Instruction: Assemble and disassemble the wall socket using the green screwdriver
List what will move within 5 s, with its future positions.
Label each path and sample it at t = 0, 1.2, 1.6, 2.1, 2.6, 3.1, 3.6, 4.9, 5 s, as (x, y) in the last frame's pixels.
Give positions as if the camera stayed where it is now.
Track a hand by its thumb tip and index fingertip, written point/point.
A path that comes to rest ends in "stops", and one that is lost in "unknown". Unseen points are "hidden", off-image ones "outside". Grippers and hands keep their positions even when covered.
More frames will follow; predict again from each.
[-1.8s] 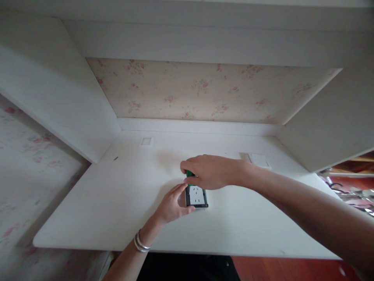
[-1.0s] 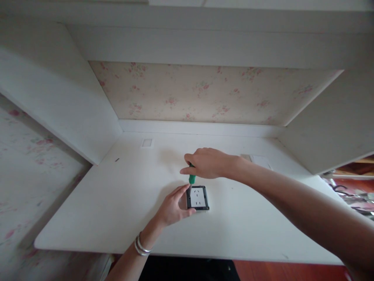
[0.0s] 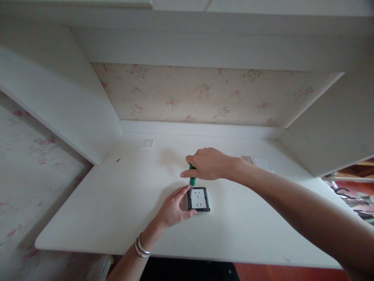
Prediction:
left hand: (194, 212)/(190, 186) (194, 212)/(190, 186) (193, 212)/(190, 186) (194, 211)/(191, 188) (193, 211)/(191, 190) (199, 214)/(195, 192) (200, 214)/(195, 190) stops
right hand: (184, 175)/(191, 168) (186, 181)/(184, 171) (187, 179)/(186, 170) (184, 181)/(193, 171) (186, 182)/(193, 169) (191, 185)/(190, 179) (194, 182)/(191, 174) (193, 180)/(188, 172) (187, 181)/(190, 169)

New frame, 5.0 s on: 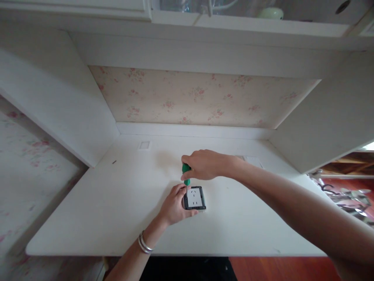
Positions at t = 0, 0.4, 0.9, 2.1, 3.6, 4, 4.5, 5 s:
right hand: (183, 178)/(185, 168) (178, 177)/(194, 168) (187, 176)/(185, 167) (178, 178)/(183, 167) (174, 179)/(190, 169) (191, 180)/(183, 175) (190, 180)/(187, 171) (187, 179)/(189, 167)

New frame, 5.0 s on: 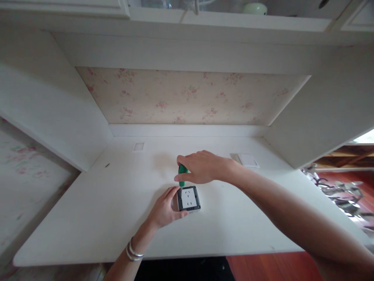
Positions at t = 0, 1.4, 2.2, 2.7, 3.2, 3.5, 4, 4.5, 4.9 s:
green screwdriver: (182, 176) (178, 177) (177, 176) (181, 165) (179, 166) (181, 166) (178, 168) (180, 170) (203, 165)
white wall socket with dark frame: (189, 198) (188, 199) (188, 199) (187, 186) stops
left hand: (185, 213)/(180, 187) (185, 213)/(179, 187) (185, 212)/(179, 186) (184, 197)/(178, 176) (184, 197)/(178, 177) (184, 198)/(178, 177) (184, 197)/(178, 176) (184, 199)/(178, 176) (182, 200)/(180, 177)
right hand: (177, 181)/(180, 169) (182, 179)/(177, 174) (177, 177)/(171, 166) (181, 165)/(180, 161) (172, 166)/(180, 158) (177, 166)/(177, 156) (174, 166)/(178, 159) (175, 165)/(182, 161) (213, 159)/(213, 158)

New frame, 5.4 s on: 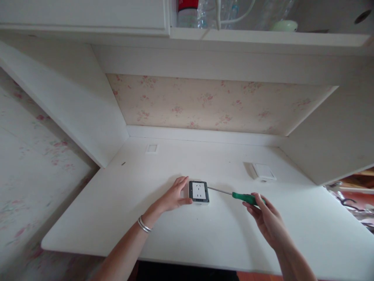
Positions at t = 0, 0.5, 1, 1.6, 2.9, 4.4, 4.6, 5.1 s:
green screwdriver: (238, 196) (242, 203) (248, 207) (243, 202) (239, 203) (242, 214) stops
small dark screw: (123, 164) (128, 163) (132, 162) hidden (203, 192) (205, 198) stops
left hand: (191, 200)/(189, 177) (128, 163)/(123, 161) (131, 164)/(130, 164) (189, 187)/(188, 189) (201, 198)/(201, 194) (202, 201)/(203, 199) stops
right hand: (255, 197)/(252, 195) (259, 208)/(258, 205) (266, 213)/(266, 211) (262, 206)/(260, 204) (256, 206)/(256, 202) (257, 221)/(259, 216) (255, 224)/(257, 216) (249, 229)/(248, 218)

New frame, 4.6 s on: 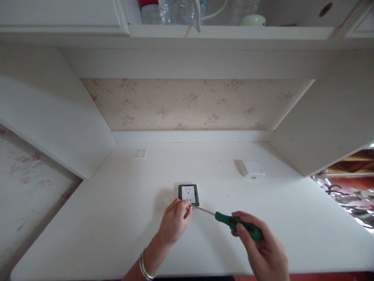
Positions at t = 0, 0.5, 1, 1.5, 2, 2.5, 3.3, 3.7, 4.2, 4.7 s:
green screwdriver: (225, 219) (222, 220) (219, 200) (218, 192) (212, 189) (209, 187) (211, 188) (207, 187) (203, 185) (203, 184)
small dark screw: (191, 205) (192, 205) (196, 196) (194, 191) (191, 192) stops
left hand: (189, 208)/(191, 205) (191, 207)/(193, 205) (196, 200)/(196, 198) (176, 199)/(176, 198) (173, 199)/(174, 199) (173, 200)/(173, 199) (175, 201)/(175, 200) (175, 201)/(175, 199) (184, 207)/(179, 190) (190, 208)/(183, 186)
right hand: (240, 229)/(241, 220) (232, 237)/(230, 225) (228, 208)/(225, 201) (225, 196)/(224, 190) (218, 191)/(218, 185) (214, 186)/(214, 182) (215, 186)/(216, 183) (210, 184)/(210, 182) (206, 181)/(204, 179) (206, 181)/(205, 179)

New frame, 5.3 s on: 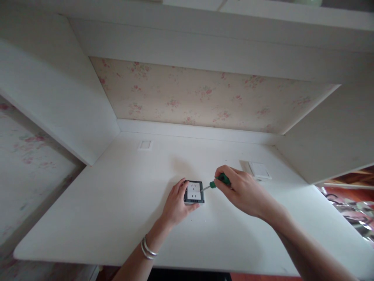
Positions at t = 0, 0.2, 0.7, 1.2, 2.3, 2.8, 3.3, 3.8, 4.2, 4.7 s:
green screwdriver: (215, 183) (215, 184) (214, 183) (214, 183) (209, 180) (206, 180) (204, 176) stops
right hand: (220, 179)/(217, 178) (219, 180)/(217, 178) (217, 179)/(216, 179) (217, 179)/(217, 177) (206, 177)/(212, 171) (203, 185)/(204, 174) (203, 176)/(196, 167) (208, 178)/(201, 167) (209, 179)/(201, 167) (205, 180)/(197, 169)

